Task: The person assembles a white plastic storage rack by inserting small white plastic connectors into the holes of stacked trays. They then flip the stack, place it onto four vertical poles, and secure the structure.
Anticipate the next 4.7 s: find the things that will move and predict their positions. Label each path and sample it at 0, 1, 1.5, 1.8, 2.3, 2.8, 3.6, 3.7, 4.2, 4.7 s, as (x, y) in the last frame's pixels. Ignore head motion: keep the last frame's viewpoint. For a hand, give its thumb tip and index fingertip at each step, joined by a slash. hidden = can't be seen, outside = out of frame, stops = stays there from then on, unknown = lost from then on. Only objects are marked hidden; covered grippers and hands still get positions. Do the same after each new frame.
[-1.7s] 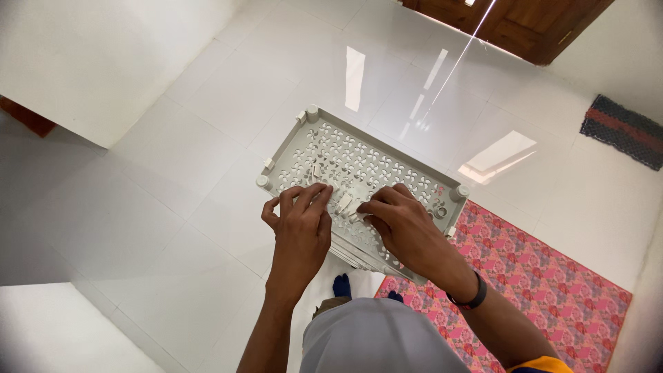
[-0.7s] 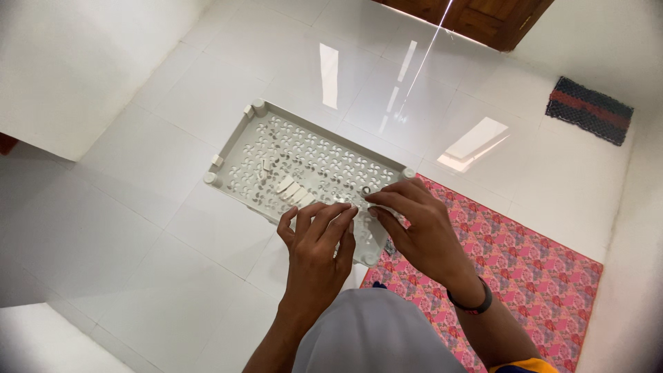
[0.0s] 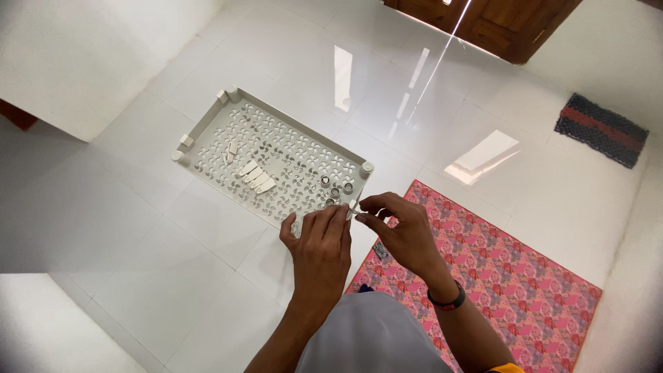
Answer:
white plastic hook clip: (353, 205) (355, 212) (355, 210) (355, 209) (358, 211) (336, 216) (283, 194) (286, 193) (287, 191) (279, 183)
left hand: (348, 225)/(345, 207) (355, 224)/(347, 218) (354, 220)/(348, 212) (355, 219)/(347, 211) (350, 222)/(350, 207) (323, 221)/(329, 215) (258, 203)/(256, 193) (260, 205)/(259, 195) (258, 201)/(257, 191) (244, 199)/(242, 189)
right hand: (361, 216)/(362, 204) (359, 223)/(359, 215) (365, 221)/(358, 213) (366, 219)/(359, 211) (361, 230)/(359, 222) (330, 233)/(331, 220) (276, 192)/(280, 185) (279, 193)/(282, 185) (280, 189)/(280, 176) (276, 196)/(277, 184)

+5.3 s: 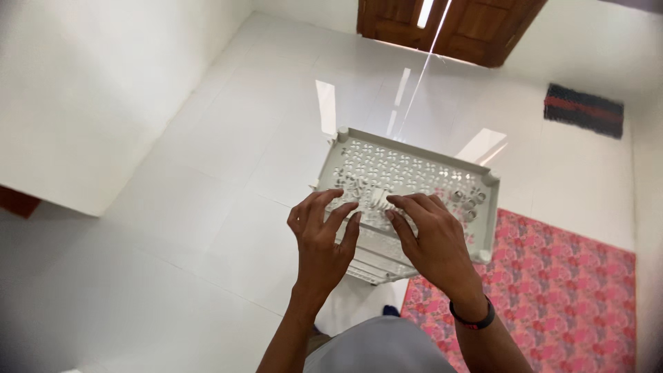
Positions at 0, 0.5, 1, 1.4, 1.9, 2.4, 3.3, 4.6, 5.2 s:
white plastic hook clip: (331, 140) (331, 140) hidden hidden hidden (301, 131) (295, 130) (297, 126) (286, 110)
left hand: (357, 217)/(354, 205) (303, 184)/(307, 168) (306, 140)/(318, 130) (316, 130)/(329, 125) (301, 119)/(314, 117) (289, 135)/(310, 120) (294, 135)/(308, 122) (295, 137)/(304, 124) (284, 133)/(301, 109)
right hand: (391, 214)/(390, 199) (334, 180)/(342, 171) (326, 141)/(341, 137) (332, 134)/(348, 129) (303, 134)/(316, 129) (289, 125)/(297, 129) (281, 119)/(289, 124) (282, 118)/(293, 122) (280, 112)/(291, 113)

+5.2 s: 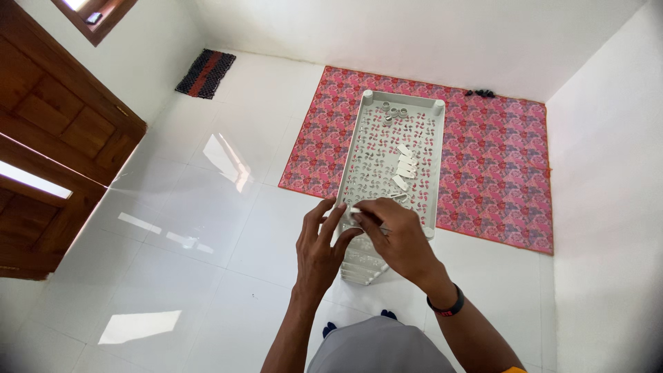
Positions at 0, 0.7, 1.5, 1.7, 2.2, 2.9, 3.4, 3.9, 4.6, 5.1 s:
white plastic hook clip: (355, 211) (388, 198) stops
white plastic hook clip: hidden hidden (397, 230) (397, 231) (400, 232) (399, 231) (406, 209) (399, 200) (404, 209) (404, 209)
left hand: (359, 229)/(343, 202) (385, 240)/(381, 226) (387, 243)/(387, 223) (389, 244)/(390, 226) (387, 242)/(391, 228) (389, 244)/(392, 227) (392, 243)/(385, 221) (392, 241)/(388, 226) (391, 240)/(387, 227) (404, 243)/(400, 229)
right hand: (358, 218)/(357, 206) (388, 202)/(389, 198) (396, 241)/(397, 226) (392, 243)/(396, 227) (397, 242)/(398, 227) (395, 238)/(395, 228) (406, 215)/(406, 206) (394, 202)/(397, 205) (439, 214)/(436, 207) (419, 238)/(413, 224)

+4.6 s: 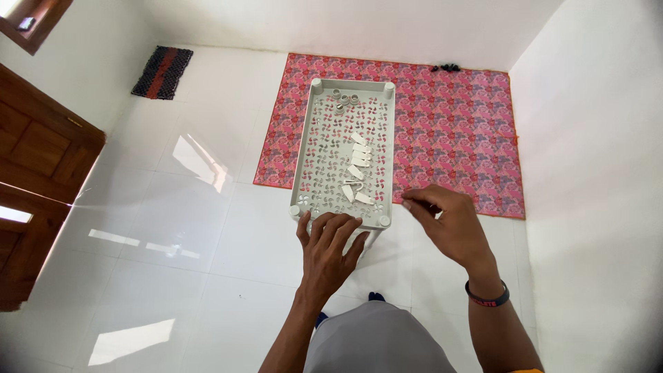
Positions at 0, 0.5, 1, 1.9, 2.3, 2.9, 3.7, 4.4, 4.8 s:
round white plastic cap: (384, 220) (384, 220) (380, 228) (379, 231) (378, 232) (375, 227) (388, 210) (375, 210) (372, 208)
left hand: (363, 234)/(357, 221) (374, 236)/(369, 222) (370, 240)/(365, 240) (370, 241)/(364, 242) (371, 238)/(367, 242) (370, 237)/(364, 237) (361, 227)/(361, 222) (374, 222)/(372, 202) (371, 219)/(371, 199)
right hand: (407, 204)/(404, 196) (388, 230)/(382, 216) (385, 236)/(378, 223) (383, 241)/(376, 227) (382, 245)/(379, 231) (384, 243)/(378, 234) (398, 209)/(404, 175) (387, 205)/(384, 196) (382, 212)/(377, 203)

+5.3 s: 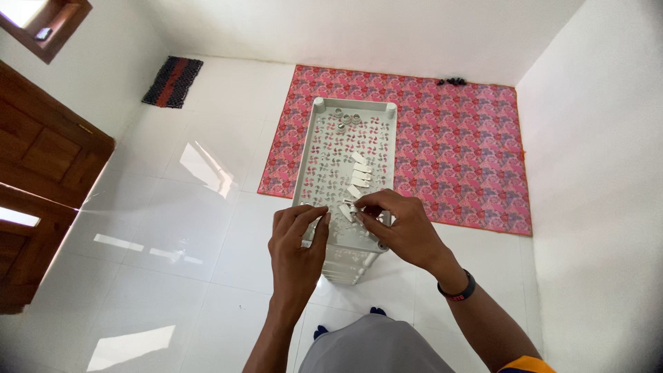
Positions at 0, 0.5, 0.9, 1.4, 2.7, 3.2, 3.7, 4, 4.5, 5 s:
round white plastic cap: (354, 208) (348, 222) stops
round white plastic cap: (293, 230) (293, 230) (293, 230) (293, 230) (300, 227) (301, 225) (305, 226) (306, 225) (306, 223) (341, 216)
left hand: (326, 220)/(325, 210) (312, 226)/(307, 212) (287, 228)/(291, 220) (296, 238)/(295, 220) (300, 238)/(302, 223) (301, 240)/(303, 223) (304, 238)/(304, 224) (302, 240)/(304, 224) (299, 232)/(304, 224) (290, 232)/(296, 227)
right hand: (363, 218)/(361, 205) (356, 216)/(353, 207) (346, 222)/(343, 214) (313, 239)/(305, 227) (312, 241)/(306, 237) (309, 242)/(306, 236) (308, 242)/(306, 238) (313, 240)/(307, 233) (304, 246)/(301, 232) (333, 220)/(329, 210)

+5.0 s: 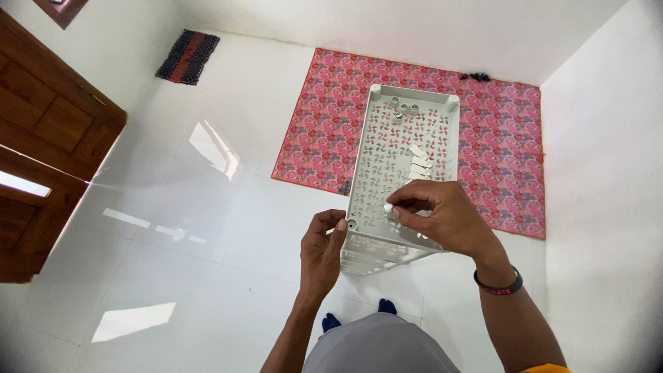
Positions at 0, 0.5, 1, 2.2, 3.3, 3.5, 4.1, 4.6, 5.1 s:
round white plastic cap: (390, 208) (397, 225) (401, 199) stops
left hand: (343, 223)/(346, 218) (344, 223)/(343, 217) (384, 242)/(376, 227) (546, 154)/(538, 135) (484, 75)/(468, 67) (479, 75)/(467, 70) (482, 78)/(475, 81) (475, 97)/(467, 86) (470, 96)/(462, 88)
right hand: (395, 212)/(389, 201) (402, 217)/(397, 208) (434, 214)/(428, 202) (526, 119)/(516, 113) (482, 59)/(470, 57) (483, 62)/(472, 63) (481, 61)/(473, 64) (477, 68)/(462, 65) (480, 76)/(460, 68)

